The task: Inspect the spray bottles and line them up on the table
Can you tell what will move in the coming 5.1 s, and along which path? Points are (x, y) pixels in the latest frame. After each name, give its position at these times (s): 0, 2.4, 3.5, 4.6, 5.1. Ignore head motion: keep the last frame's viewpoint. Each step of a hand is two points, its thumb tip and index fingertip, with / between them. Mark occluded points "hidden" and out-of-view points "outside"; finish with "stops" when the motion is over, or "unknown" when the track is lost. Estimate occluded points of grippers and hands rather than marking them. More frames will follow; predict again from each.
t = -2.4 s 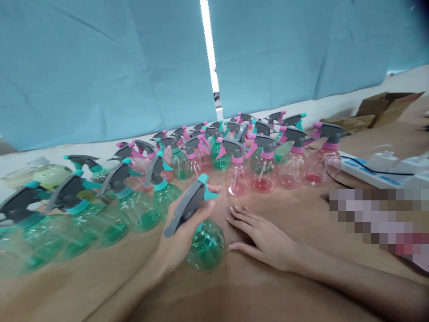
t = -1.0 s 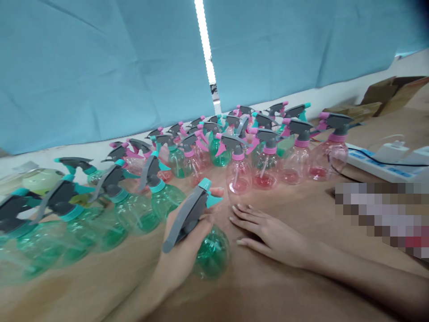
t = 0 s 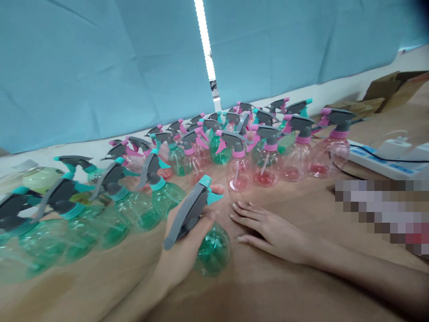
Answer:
left hand: (215, 209)/(216, 202) (213, 217)/(217, 198) (215, 221)/(220, 213) (212, 219)/(213, 221) (215, 219)/(218, 223)

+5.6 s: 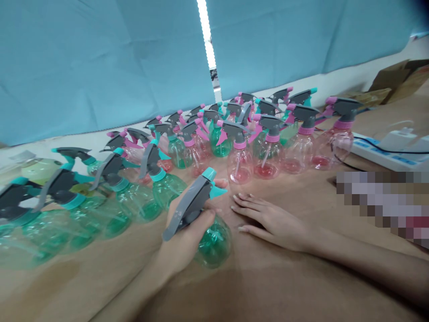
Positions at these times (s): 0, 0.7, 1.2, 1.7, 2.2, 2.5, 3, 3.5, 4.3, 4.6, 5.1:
left hand: (215, 207)/(219, 189) (215, 210)/(219, 192) (216, 210)/(222, 202) (215, 211)/(217, 211) (223, 205)/(223, 195) (222, 205)/(224, 189) (220, 206)/(223, 192) (221, 209)/(223, 197) (214, 214)/(220, 207) (216, 212)/(220, 199) (217, 210)/(218, 204)

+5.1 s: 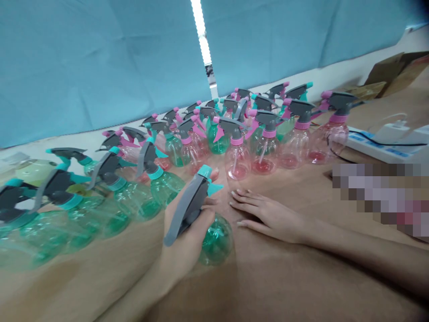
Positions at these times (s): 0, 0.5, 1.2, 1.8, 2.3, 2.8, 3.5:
left hand: (214, 206)/(215, 200) (213, 207)/(216, 197) (216, 206)/(220, 191) (216, 207)/(223, 196) (215, 207)/(218, 202) (215, 202)/(220, 192) (215, 202)/(222, 210)

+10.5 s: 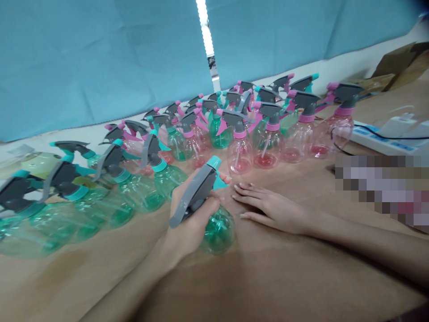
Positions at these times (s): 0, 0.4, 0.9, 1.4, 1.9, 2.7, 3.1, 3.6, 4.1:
green spray bottle with grey trigger head: (210, 210) (211, 210) (210, 210) (210, 213) (210, 216) (203, 175) (203, 164) (199, 163) (199, 163)
left hand: (219, 197)/(219, 194) (218, 197)/(206, 202) (217, 199)/(223, 194) unknown

